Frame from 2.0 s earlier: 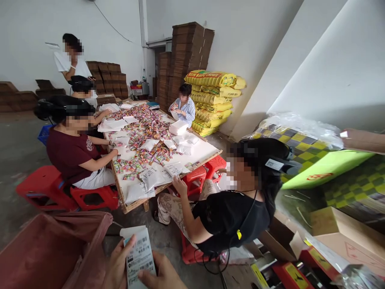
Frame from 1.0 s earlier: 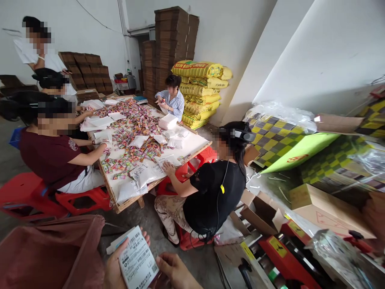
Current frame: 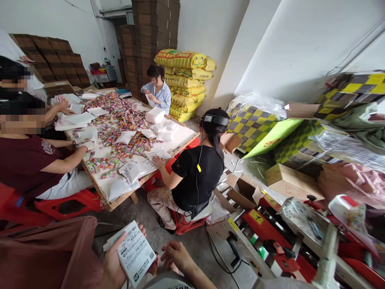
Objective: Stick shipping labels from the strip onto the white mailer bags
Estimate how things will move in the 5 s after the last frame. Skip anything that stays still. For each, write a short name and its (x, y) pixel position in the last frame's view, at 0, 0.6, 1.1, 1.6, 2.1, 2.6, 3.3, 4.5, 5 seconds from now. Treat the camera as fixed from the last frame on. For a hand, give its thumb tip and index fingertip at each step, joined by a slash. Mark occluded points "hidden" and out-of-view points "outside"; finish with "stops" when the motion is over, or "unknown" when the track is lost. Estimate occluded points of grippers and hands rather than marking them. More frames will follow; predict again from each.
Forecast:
strip of shipping labels: (135, 253) (137, 253) (138, 249) (145, 240) (149, 230) (134, 214) (124, 206) (109, 174) (112, 172)
left hand: (128, 232)/(133, 226) (132, 231)/(136, 222) (136, 231)/(142, 224) (141, 226)/(145, 218) (149, 210)/(152, 202) (130, 193)/(141, 185) (125, 191)/(135, 187) (105, 170)/(105, 171) (110, 168)/(108, 169)
right hand: (161, 243)/(162, 251) (168, 246)/(170, 253) (171, 245)/(173, 252) unknown

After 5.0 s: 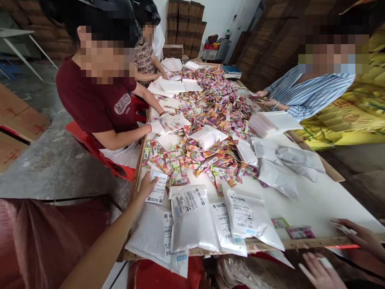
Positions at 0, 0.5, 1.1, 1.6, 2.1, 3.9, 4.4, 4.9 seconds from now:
white mailer bag: hidden hidden hidden hidden hidden outside (269, 249) (257, 218)
left hand: (159, 178)/(156, 175) (163, 179)/(158, 175) (163, 179)/(158, 176) (159, 181)/(155, 177) (177, 278)/(179, 233) unknown
right hand: (287, 273)/(274, 251) (306, 217)/(288, 218) (313, 219)/(295, 219) (310, 228)/(304, 216) (237, 288)/(244, 270) outside unknown

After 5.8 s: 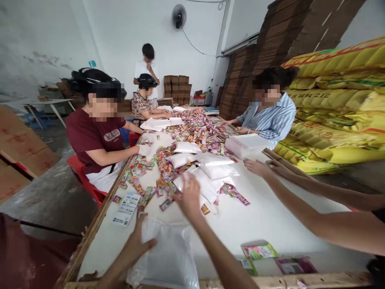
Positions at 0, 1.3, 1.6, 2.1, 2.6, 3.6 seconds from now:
strip of shipping labels: (126, 209) (123, 244) (112, 248) (98, 266) (103, 261) (110, 256)
white mailer bag: (167, 255) (131, 255) stops
left hand: (154, 230)/(146, 210) (94, 259)/(100, 259) (100, 252)/(112, 244) (91, 260)/(103, 248) (91, 269)/(98, 257) (102, 259)/(103, 251)
right hand: (178, 191)/(181, 175) (107, 246)/(109, 229) outside (110, 283)/outside (138, 246)/(141, 219) (143, 239)/(149, 213)

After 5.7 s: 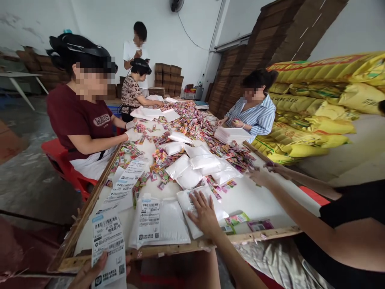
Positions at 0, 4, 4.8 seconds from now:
right hand: (189, 210)/(190, 195) (131, 187)/(136, 179) (125, 186)/(127, 180)

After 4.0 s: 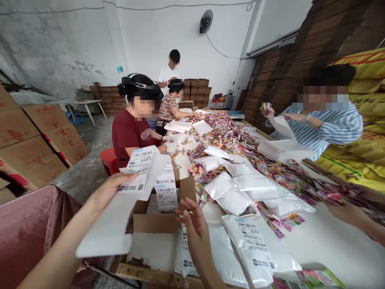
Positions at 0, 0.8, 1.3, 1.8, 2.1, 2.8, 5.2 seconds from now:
strip of shipping labels: hidden hidden hidden (150, 273) (153, 250) (160, 209) (161, 253)
white mailer bag: (211, 253) (211, 253) (211, 253) (211, 253) (211, 253) (202, 252) outside
white mailer bag: (257, 245) (257, 245) (257, 245) (265, 253) (268, 262) stops
white mailer bag: (219, 185) (219, 185) (219, 185) (219, 185) (219, 185) (219, 185) (233, 204)
right hand: (187, 210)/(186, 200) (183, 209)/(181, 200) (215, 218)/(212, 210) (276, 243)/(281, 252) (253, 240)/(260, 226) (184, 222)/(184, 213) (251, 196)/(255, 195)

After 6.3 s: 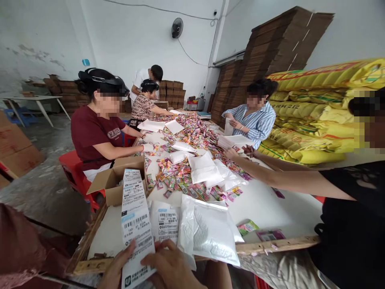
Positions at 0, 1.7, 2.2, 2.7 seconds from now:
strip of shipping labels: (137, 233) (131, 231) (134, 232) (115, 225)
white mailer bag: (203, 167) (203, 148) (185, 224) (175, 214)
left hand: (136, 238)/(141, 233) (135, 245)/(132, 251) (136, 240)/(131, 226) (121, 233)/(124, 225)
right hand: (149, 268)/(145, 264) (219, 152)/(216, 150) (161, 216)/(153, 215) (186, 226)/(183, 231)

